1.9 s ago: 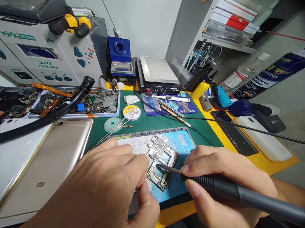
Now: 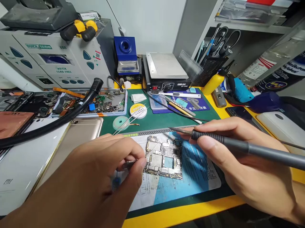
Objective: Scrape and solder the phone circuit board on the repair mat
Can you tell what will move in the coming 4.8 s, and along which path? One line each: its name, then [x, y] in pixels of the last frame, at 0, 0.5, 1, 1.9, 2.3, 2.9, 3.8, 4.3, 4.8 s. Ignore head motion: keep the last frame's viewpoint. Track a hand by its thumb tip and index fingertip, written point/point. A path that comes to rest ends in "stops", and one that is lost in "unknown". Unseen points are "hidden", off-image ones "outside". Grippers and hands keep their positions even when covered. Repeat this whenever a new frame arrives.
grey soldering iron: [234, 146] [230, 145] [257, 153] [240, 173] [231, 168] [234, 167] [251, 155] [247, 161] [245, 168]
phone circuit board: [163, 156] [162, 157] [166, 167] stops
thin solder wire: [128, 165] [127, 161] [126, 159] [132, 164] [135, 167] [138, 167] [167, 152] [171, 155] [160, 163]
left hand: [154, 164]/[144, 168] [127, 149]/[135, 160] [141, 148]/[143, 164] [165, 164]/[161, 172] [166, 152]/[173, 160] [165, 156]/[176, 162] unknown

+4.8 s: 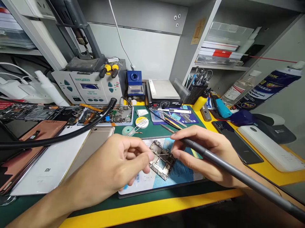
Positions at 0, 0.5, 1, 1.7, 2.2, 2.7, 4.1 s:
grey soldering iron: [206, 153] [210, 138] [208, 140] [214, 140] [202, 139] [199, 142] [203, 158]
thin solder wire: [157, 155] [130, 164] [133, 159] [132, 157] hidden hidden [141, 162]
left hand: [152, 154]/[146, 168] [139, 152]/[143, 165] [135, 154]/[144, 157] [136, 149]/[139, 159] [139, 154]/[143, 168] [140, 156]/[144, 165] [139, 155]/[143, 164]
right hand: [171, 152]/[171, 144] [180, 130]/[181, 132] [178, 134]/[177, 133] [179, 133]/[181, 137] [165, 143]/[177, 146] [161, 148]/[176, 149] [177, 160]/[170, 160]

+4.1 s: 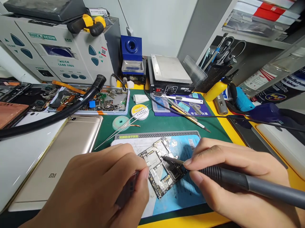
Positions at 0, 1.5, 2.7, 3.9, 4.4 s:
grey soldering iron: [237, 179] [239, 177] [255, 161] [249, 154] [251, 163]
phone circuit board: [161, 168] [161, 168] [159, 152] [160, 159] [159, 175]
left hand: [134, 162]/[140, 176] [134, 164]/[138, 178] [132, 157]/[139, 169] [128, 157]/[139, 169] [129, 155]/[139, 166]
right hand: [187, 168]/[181, 175] [186, 168]/[182, 178] [186, 150]/[193, 149] [188, 136]/[193, 137] [195, 143]/[195, 144]

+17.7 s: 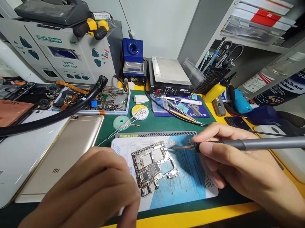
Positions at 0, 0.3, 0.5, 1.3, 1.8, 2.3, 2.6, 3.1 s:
grey soldering iron: [236, 145] [237, 150] [238, 155] [236, 193] [236, 197] [236, 195] [236, 197] [236, 198]
thin solder wire: hidden hidden [120, 182] [123, 183] [124, 184] stops
right hand: [179, 149]/[193, 147] [176, 152]/[192, 149] [177, 162]/[193, 157] [183, 176]/[177, 180] [183, 177]/[178, 186] [186, 175]/[179, 182] [182, 176]/[180, 185] [180, 177]/[181, 186]

